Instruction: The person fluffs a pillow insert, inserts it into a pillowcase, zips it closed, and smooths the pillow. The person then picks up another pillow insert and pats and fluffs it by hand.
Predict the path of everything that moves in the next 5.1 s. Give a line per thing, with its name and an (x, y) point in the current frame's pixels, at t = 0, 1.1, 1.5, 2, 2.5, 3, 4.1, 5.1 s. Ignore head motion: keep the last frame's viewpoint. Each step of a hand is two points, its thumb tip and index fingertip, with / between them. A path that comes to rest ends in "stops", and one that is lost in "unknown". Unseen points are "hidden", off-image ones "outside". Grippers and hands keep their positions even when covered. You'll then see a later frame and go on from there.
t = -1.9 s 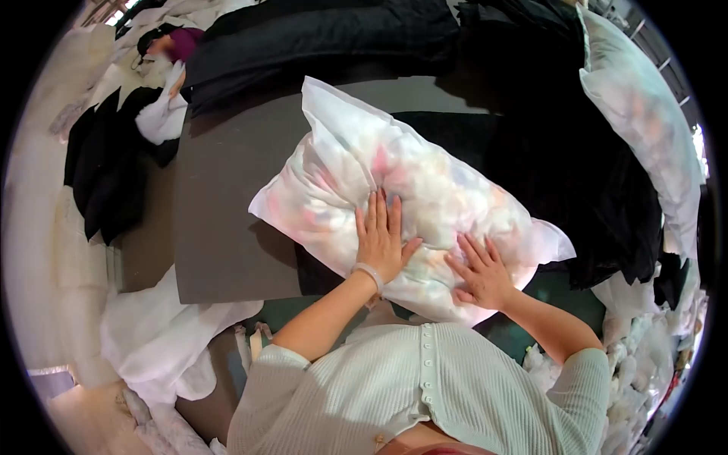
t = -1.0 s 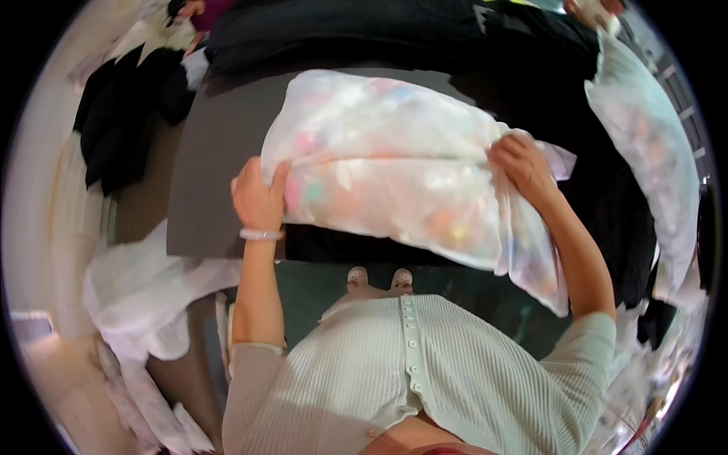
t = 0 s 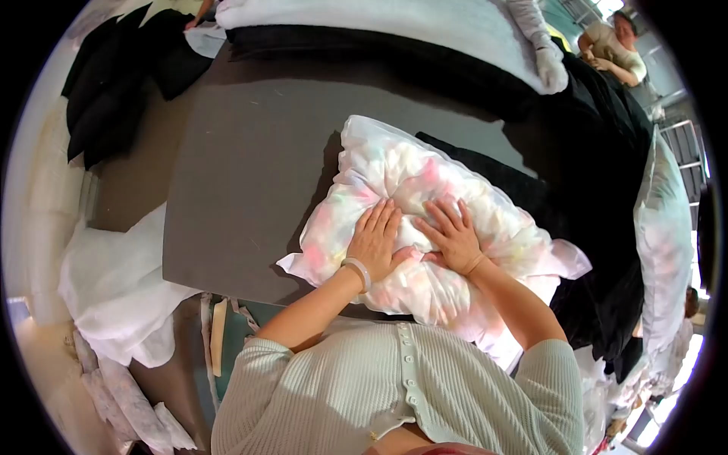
white pillow insert with multicolored filling: (423, 230) (466, 277) (478, 283) (478, 287) (473, 269) (474, 277) (496, 274) (464, 270)
left hand: (408, 244)/(395, 203) (387, 246)/(401, 243) (405, 230)/(410, 226) (410, 246)/(421, 231) (406, 238)/(402, 232) (419, 244)/(428, 233) (443, 248)/(441, 219) (397, 239)/(377, 201)
right hand: (425, 254)/(416, 214) (438, 243)/(435, 233) (467, 270)/(432, 247) (463, 280)/(448, 249) (447, 270)/(426, 241) (490, 245)/(484, 225) (471, 234)/(443, 214) (407, 210)/(406, 200)

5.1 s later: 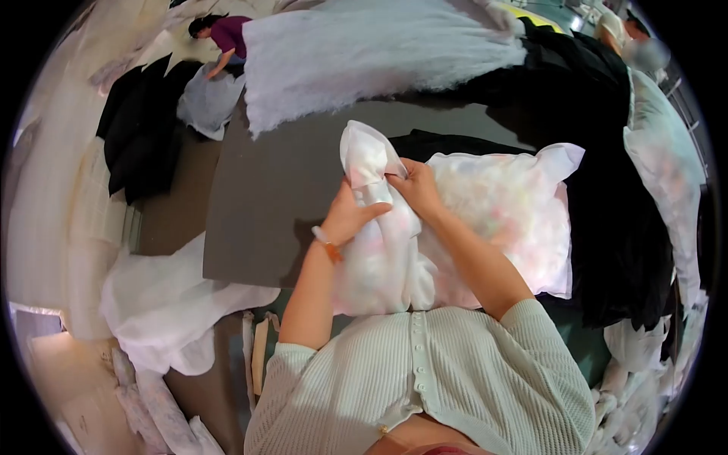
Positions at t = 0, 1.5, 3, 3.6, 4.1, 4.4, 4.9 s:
white pillow insert with multicolored filling: (449, 225) (441, 224) (398, 233) (393, 220) (397, 227) (390, 224) (392, 218)
left hand: (379, 202)/(362, 176) (358, 182)/(349, 177) (331, 252)/(347, 240) (332, 251)/(346, 238) (343, 243)/(356, 231) (347, 240)/(357, 227) (346, 238)/(350, 229)
right hand: (384, 178)/(384, 171) (387, 162)/(389, 164) (352, 272)/(343, 275) (347, 269)/(353, 260) (350, 270)/(338, 272) (338, 281)/(336, 267) (348, 260)/(343, 253)

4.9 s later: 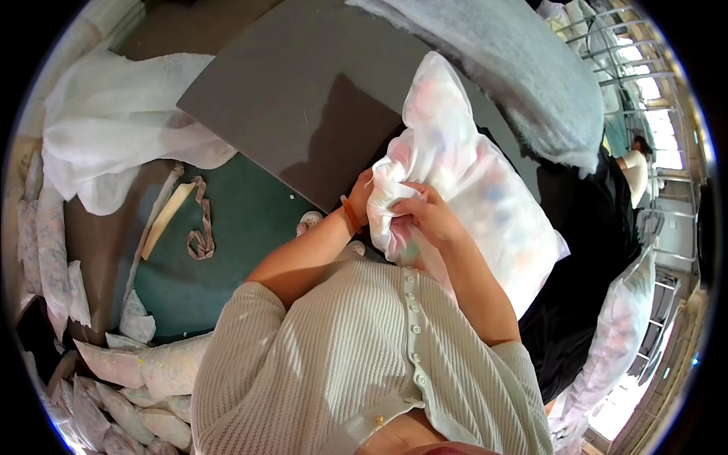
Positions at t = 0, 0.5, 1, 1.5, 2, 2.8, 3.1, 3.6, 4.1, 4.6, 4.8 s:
white pillow insert with multicolored filling: (461, 196) (456, 190) (451, 192) (479, 218) (475, 215) (471, 209) (467, 208) (477, 211) (468, 205) (474, 211) (466, 206)
left hand: (393, 173)/(402, 168) (362, 162)/(383, 162) (236, 54)/(246, 48) (513, 224)/(521, 204) (495, 238)/(507, 207) (491, 223)/(500, 213) (495, 222)/(507, 216) (497, 228)/(505, 226) (487, 224)/(499, 218) (518, 210)/(509, 205) (510, 208)/(507, 207)
right hand: (395, 201)/(387, 188) (449, 202)/(429, 185) (478, 283)/(498, 278) (503, 275)/(499, 261) (525, 204)/(510, 187) (503, 217)/(494, 201) (503, 214)/(497, 200) (516, 234)/(518, 221) (512, 229)/(518, 220) (537, 233)/(523, 219) (530, 220)/(515, 212)

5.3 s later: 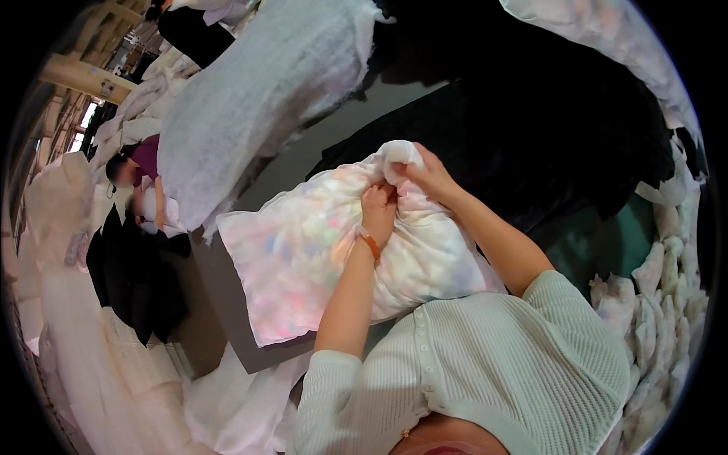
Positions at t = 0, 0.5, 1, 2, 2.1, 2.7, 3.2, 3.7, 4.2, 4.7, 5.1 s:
white pillow insert with multicolored filling: (350, 245) (367, 230) (378, 221) (326, 243) (327, 251) (312, 261) (318, 246) (319, 255) (312, 249) (307, 254) (351, 205)
left hand: (395, 195)/(398, 178) (371, 171)/(354, 146) (439, 241)/(435, 216) (347, 242)/(323, 217) (359, 257)/(332, 232) unknown
right hand: (400, 160)/(397, 154) (447, 128)/(436, 141) (479, 219)/(461, 228) (359, 225)/(337, 195) (379, 243)/(354, 217) (361, 262)/(334, 232) (354, 229)/(333, 203) (349, 259)/(323, 234) (332, 233)/(310, 214) (363, 182)/(348, 130) (407, 230)/(414, 170)

